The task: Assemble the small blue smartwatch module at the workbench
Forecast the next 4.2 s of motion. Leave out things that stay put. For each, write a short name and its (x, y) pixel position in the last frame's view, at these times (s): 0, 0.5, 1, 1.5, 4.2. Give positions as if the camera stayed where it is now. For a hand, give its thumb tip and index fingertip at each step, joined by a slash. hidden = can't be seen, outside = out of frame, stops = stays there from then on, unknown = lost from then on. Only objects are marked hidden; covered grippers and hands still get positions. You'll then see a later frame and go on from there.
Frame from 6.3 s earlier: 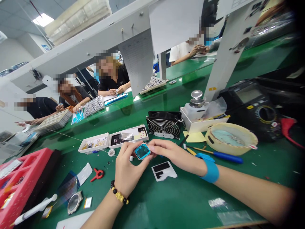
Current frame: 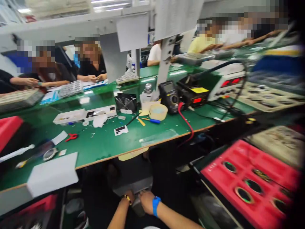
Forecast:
left hand: (132, 196)/(132, 196) (139, 205)/(136, 196) (139, 206)/(136, 195) (138, 205)/(135, 195) (131, 195)/(131, 190)
right hand: (142, 202)/(139, 197) (143, 208)/(136, 199) (143, 208)/(136, 196) (142, 210)/(136, 200) (129, 198)/(129, 195)

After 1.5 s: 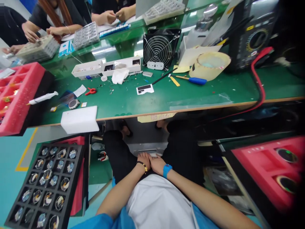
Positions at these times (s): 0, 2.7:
left hand: (148, 160)/(147, 153) (143, 152)/(144, 149)
right hand: (152, 164)/(147, 156) (141, 153)/(141, 151)

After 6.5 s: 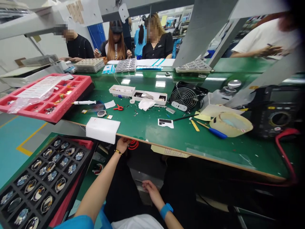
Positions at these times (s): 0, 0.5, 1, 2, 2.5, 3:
orange air blow gun with red coiled hose: (132, 144) hidden hidden (150, 173) (153, 172) (154, 172)
right hand: (146, 184)/(142, 184) (141, 189)/(138, 187) (144, 190)/(143, 182) (148, 175)/(148, 168) unknown

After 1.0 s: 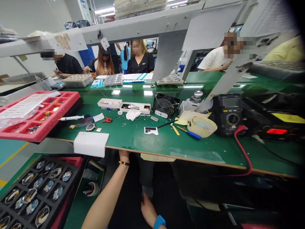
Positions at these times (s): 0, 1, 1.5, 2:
left hand: (128, 142)/(128, 144) (148, 186)/(146, 187) (152, 193)/(140, 193) (148, 191)/(143, 194)
right hand: (140, 205)/(139, 195) (142, 186)/(142, 178) unknown

